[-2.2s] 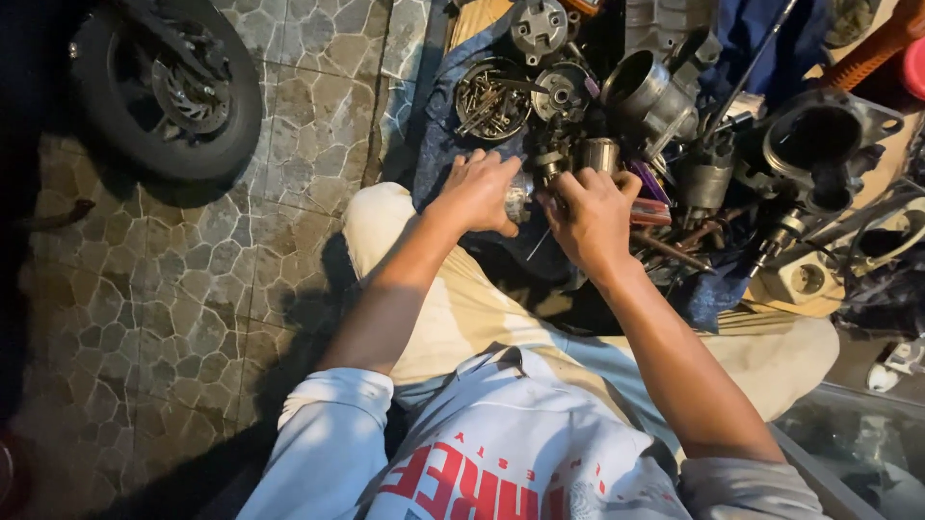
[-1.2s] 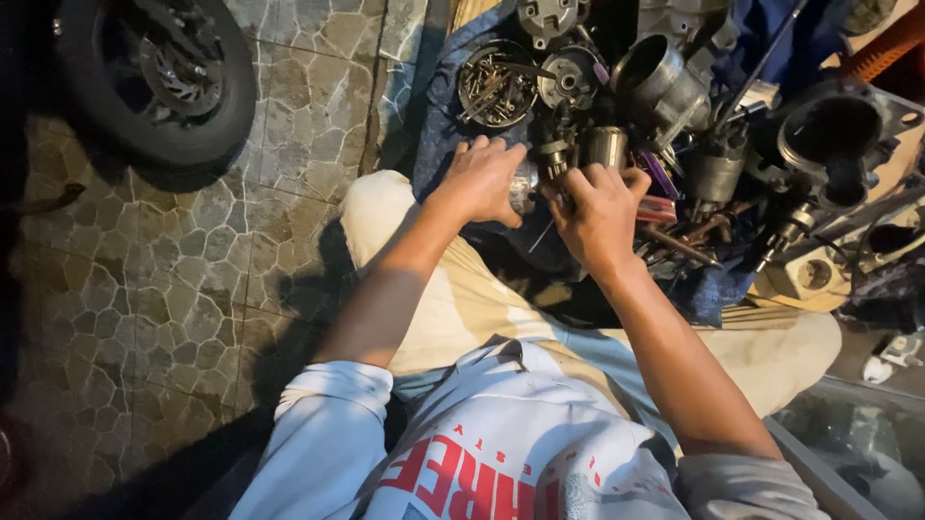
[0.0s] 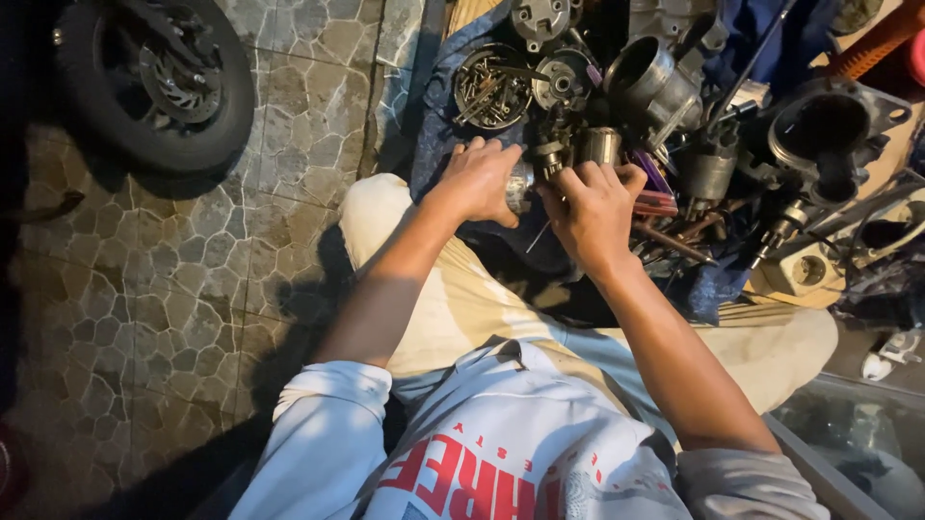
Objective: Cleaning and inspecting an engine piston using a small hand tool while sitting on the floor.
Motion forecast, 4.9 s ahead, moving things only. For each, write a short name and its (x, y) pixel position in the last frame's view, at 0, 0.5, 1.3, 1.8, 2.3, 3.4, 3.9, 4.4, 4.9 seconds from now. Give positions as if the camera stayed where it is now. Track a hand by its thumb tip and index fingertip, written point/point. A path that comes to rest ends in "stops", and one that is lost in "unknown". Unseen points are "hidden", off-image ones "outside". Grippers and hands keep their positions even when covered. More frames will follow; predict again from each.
red-handled utility knife: (650, 204) (652, 204) (652, 203) (651, 204) (649, 203) (648, 203) (654, 202) (663, 243) (653, 214)
right hand: (540, 186)/(560, 190) (550, 188)/(562, 181) (547, 190)/(561, 184) (549, 186)/(564, 183) (545, 183)/(560, 177) (547, 182)/(561, 174) (551, 185)/(564, 175) (565, 213)/(586, 212) (546, 192)/(564, 191)

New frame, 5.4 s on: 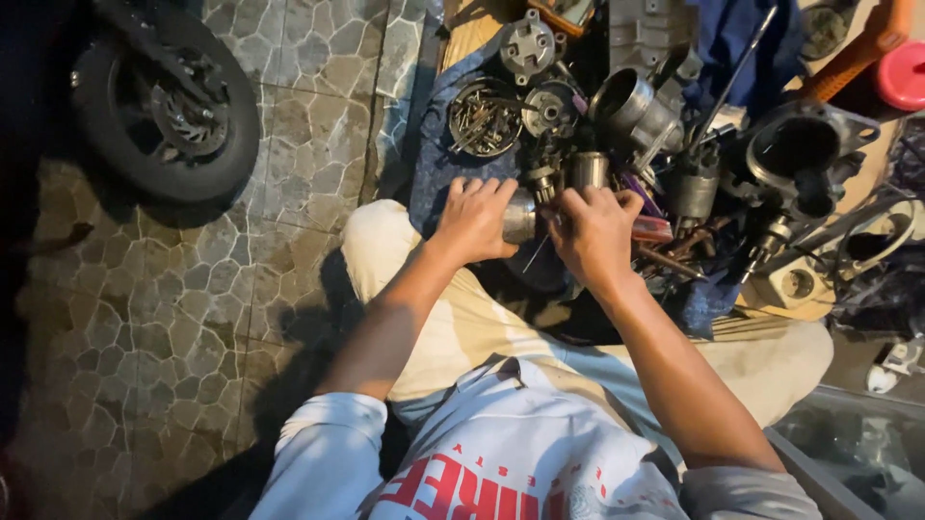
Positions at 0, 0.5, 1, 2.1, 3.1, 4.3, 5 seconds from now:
red-handled utility knife: (647, 228) (648, 226) (644, 227) (644, 228) (641, 231) (641, 225) (588, 244)
left hand: (510, 248)/(512, 186) (513, 250)/(512, 184) (515, 247)/(514, 182) (509, 245)/(515, 182) (508, 243)/(513, 182) (511, 245)/(512, 180) (544, 237)/(527, 204)
right hand: (549, 221)/(563, 211) (546, 219)/(564, 213) (545, 219)/(558, 214) (546, 211)/(558, 208) (544, 216)/(556, 213) (540, 213)/(557, 215) (590, 256)/(585, 255)

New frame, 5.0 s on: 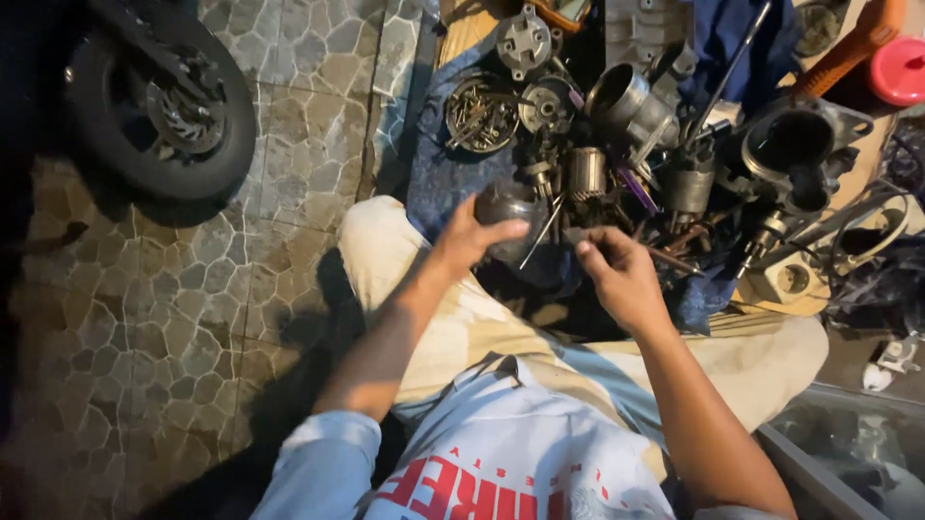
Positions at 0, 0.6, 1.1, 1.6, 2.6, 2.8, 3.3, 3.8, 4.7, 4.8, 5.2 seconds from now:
grey hollow metal cylinder (piston): (509, 218) (511, 241) (518, 248) (507, 212) (502, 204) (509, 210) (492, 216) (500, 212) stops
red-handled utility knife: (581, 237) (576, 228) (563, 239) (554, 229) (551, 212) (643, 245) (638, 245) (643, 227) stops
left hand: (536, 230)/(519, 198) (499, 235)/(520, 214) (520, 253)/(522, 225) (521, 246)/(509, 180) (514, 239)/(500, 168) (523, 243)/(503, 179) (522, 240)/(482, 189) (521, 239)/(498, 181) stops
right hand: (583, 250)/(578, 248) (575, 236)/(568, 227) (559, 250)/(556, 234) (554, 240)/(551, 230) (554, 218)/(552, 211) (550, 215)/(549, 205) (541, 218)/(549, 210) (537, 205)/(558, 210) stops

